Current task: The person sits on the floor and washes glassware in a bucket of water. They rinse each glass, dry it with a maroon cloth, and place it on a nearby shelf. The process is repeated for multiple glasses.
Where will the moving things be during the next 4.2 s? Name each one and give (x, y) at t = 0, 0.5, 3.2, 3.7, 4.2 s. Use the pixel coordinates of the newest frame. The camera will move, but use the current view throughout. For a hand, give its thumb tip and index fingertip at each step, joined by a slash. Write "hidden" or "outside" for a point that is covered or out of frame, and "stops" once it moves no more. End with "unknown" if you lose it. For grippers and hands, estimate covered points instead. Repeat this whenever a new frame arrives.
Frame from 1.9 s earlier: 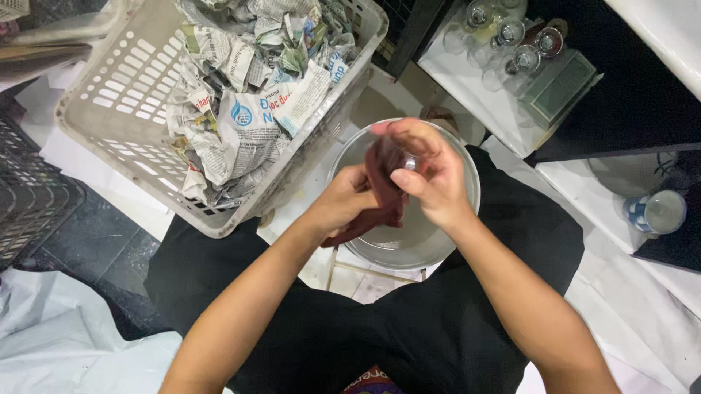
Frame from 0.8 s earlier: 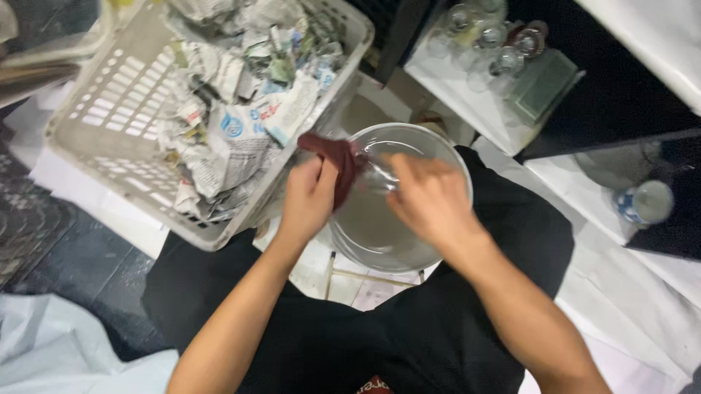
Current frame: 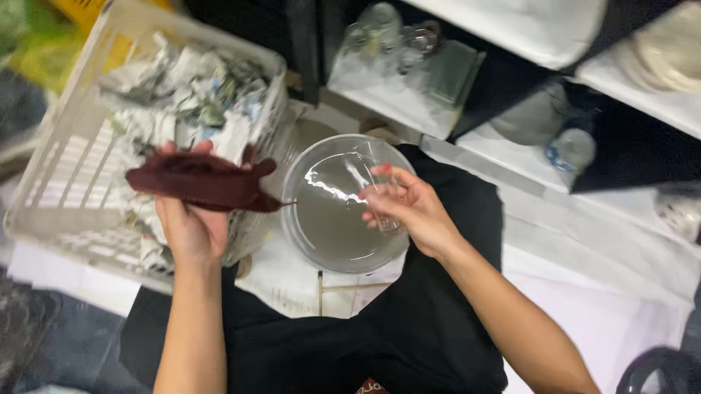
maroon cloth: (206, 182) (285, 218) (285, 221) (214, 188) (220, 201)
small clear glass: (378, 197) (416, 224) hidden hidden hidden
left hand: (164, 177)/(175, 150) (239, 194)/(254, 172) (276, 213)/(271, 207) (195, 173)/(170, 170) (180, 184)/(154, 172)
right hand: (375, 202)/(372, 174) (406, 255)/(414, 210) unknown

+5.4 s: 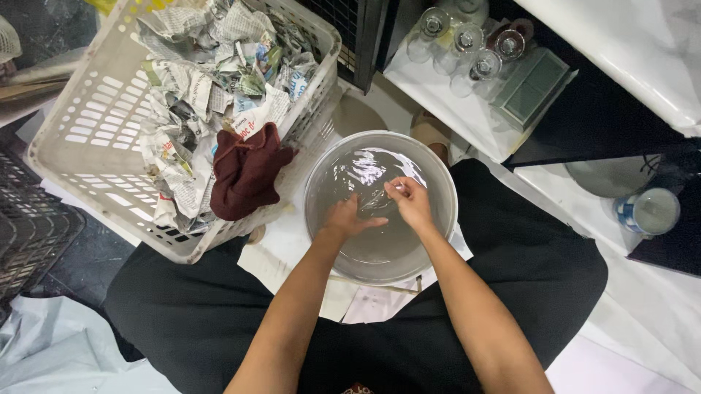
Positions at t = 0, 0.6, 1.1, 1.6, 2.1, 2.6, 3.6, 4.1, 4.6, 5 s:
tall clear beer glass: (378, 199) (376, 210) (370, 210) (376, 215) (382, 192) (359, 196) (376, 216) (374, 217) (376, 222) (370, 216)
left hand: (384, 228)/(355, 199) (370, 235)/(350, 194) (377, 229)/(362, 213) (372, 237)/(365, 207) (368, 232)/(353, 206) (371, 210)/(344, 172) (371, 203)/(368, 206) (376, 195)/(382, 208) (373, 199)/(376, 206) (356, 191)/(353, 205)
right hand: (385, 187)/(389, 185) (380, 180)/(407, 179) (383, 180)/(393, 192) (398, 183)/(397, 196) (367, 186)/(398, 173) (371, 185)/(376, 175) (384, 242)/(389, 208) (389, 235)/(390, 204) (387, 238)/(391, 209) (376, 244)/(384, 211)

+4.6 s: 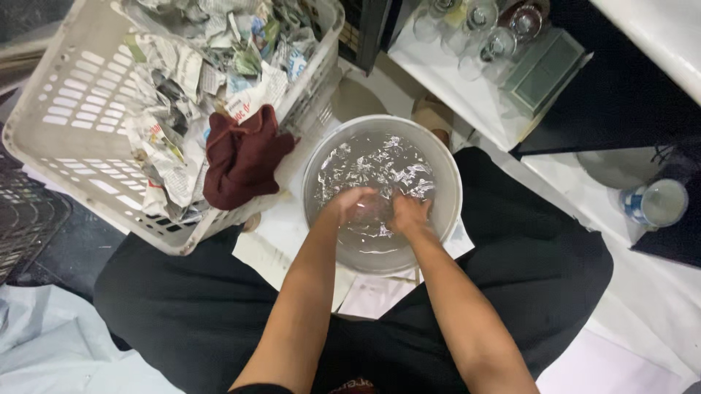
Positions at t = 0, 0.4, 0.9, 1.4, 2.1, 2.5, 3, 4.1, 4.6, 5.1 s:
tall clear beer glass: (378, 210) (372, 204) (373, 199) (370, 170) (375, 184) (380, 211) (378, 184) (381, 229) stops
left hand: (376, 186)/(378, 194) (358, 177)/(355, 192) (373, 175)/(339, 176) (382, 175)/(361, 155) (347, 156)/(358, 168) (340, 195)/(342, 187) (335, 230)/(352, 210) (311, 199)/(322, 177) (224, 158)/(205, 160) (197, 121)/(194, 129)
right hand: (390, 227)/(394, 196) (379, 232)/(387, 199) (362, 215)/(379, 208) (365, 207)/(389, 181) (368, 192)/(370, 195) (372, 184)/(375, 188) (364, 203)/(380, 182) (370, 198)/(371, 208) (365, 203)/(370, 206) (355, 209)/(365, 204)

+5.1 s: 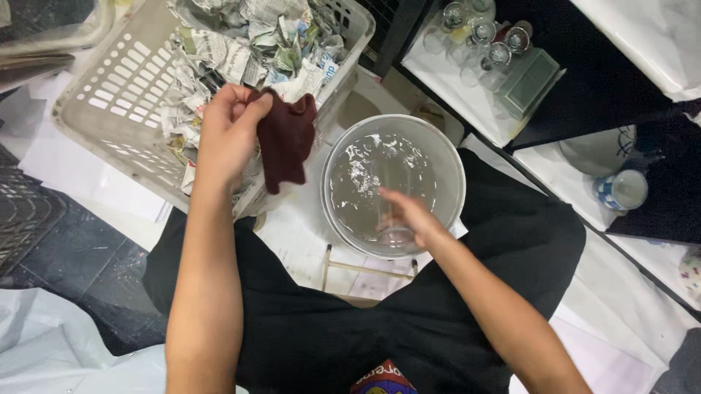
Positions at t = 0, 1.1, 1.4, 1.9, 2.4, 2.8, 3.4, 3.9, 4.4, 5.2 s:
maroon cloth: (285, 137) (301, 124) (317, 125) (367, 150) (345, 146) (330, 139) (325, 122) (293, 116) (312, 150) (250, 101)
tall clear beer glass: (399, 213) (407, 135) (409, 117) (389, 93) (345, 100) (314, 90) (307, 102) (379, 60) (355, 59) (304, 122)
left hand: (263, 96)/(257, 104) (313, 135)/(302, 114) (323, 131)/(322, 105) (385, 166)/(366, 118) (346, 174)/(335, 114) (349, 163)/(325, 112) (326, 129)/(338, 75) (332, 80)/(326, 72) (337, 139)/(347, 123) (252, 59)/(266, 27)
right hand: (381, 190)/(382, 191) (386, 162)/(410, 128) (389, 144)/(397, 117) (386, 129)/(374, 104) (393, 128)/(369, 125) (377, 142)/(376, 113) (351, 173)/(382, 115) (434, 116)/(394, 96) (412, 122)/(383, 99) (374, 145)/(335, 155)

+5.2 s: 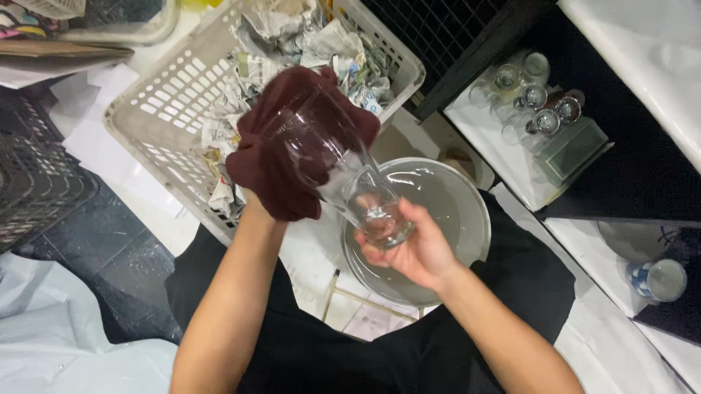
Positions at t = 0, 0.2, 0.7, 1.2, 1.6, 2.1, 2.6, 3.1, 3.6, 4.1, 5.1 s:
maroon cloth: (296, 140) (294, 138) (303, 147) (372, 250) (388, 249) (384, 225) (351, 187) (338, 185) (326, 152) (342, 176) (389, 265)
tall clear beer glass: (343, 166) (342, 167) (384, 184) (416, 244) (393, 265) (396, 241) (369, 191) (358, 181) (398, 196) (416, 181) (414, 231)
left hand: (309, 108)/(325, 75) (315, 109)/(312, 76) (340, 145)/(336, 116) (389, 260)/(402, 250) (414, 261)/(424, 254) (414, 209)/(419, 206) (375, 179)/(371, 147) (369, 182)/(351, 149) (368, 163)/(363, 139) (335, 151)/(354, 147) (412, 263)/(428, 244)
right hand: (406, 197)/(364, 197) (408, 201)/(369, 196) (402, 221)/(424, 182) (466, 214)/(448, 183) (413, 204)/(405, 205) (432, 167)/(414, 177) (416, 211)/(415, 177) (370, 250)/(388, 168) (428, 237)/(422, 173) (442, 189)/(464, 147) (427, 218)/(415, 186)

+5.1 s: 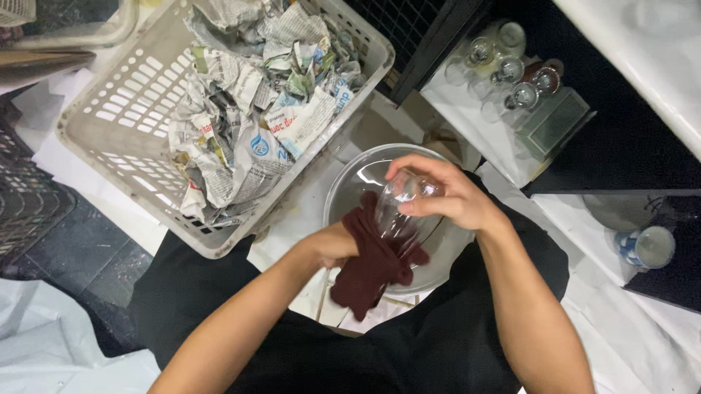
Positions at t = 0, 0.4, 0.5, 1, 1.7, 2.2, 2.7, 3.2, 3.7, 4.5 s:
maroon cloth: (372, 260) (370, 246) (369, 241) (330, 185) (309, 174) (281, 163) (346, 191) (361, 203) (314, 196) (370, 217)
tall clear beer glass: (394, 224) (386, 246) (390, 241) (334, 167) (327, 155) (379, 171) (437, 192) (435, 206) (469, 186) (428, 189)
left hand: (394, 257)/(412, 236) (391, 239)/(412, 223) (391, 235)/(412, 219) (358, 171)/(360, 137) (323, 162)/(327, 136) (332, 149)/(322, 103) (379, 204)/(384, 160) (383, 193)/(391, 180) (365, 215)/(381, 182) (383, 221)/(394, 189)
right hand: (405, 210)/(390, 178) (415, 195)/(394, 163) (418, 169)/(412, 154) (399, 189)/(397, 166) (361, 234)/(383, 172) (424, 219)/(462, 161) (487, 227)/(530, 170) (502, 230)/(522, 170) (555, 180)/(534, 143) (486, 189)/(494, 142)

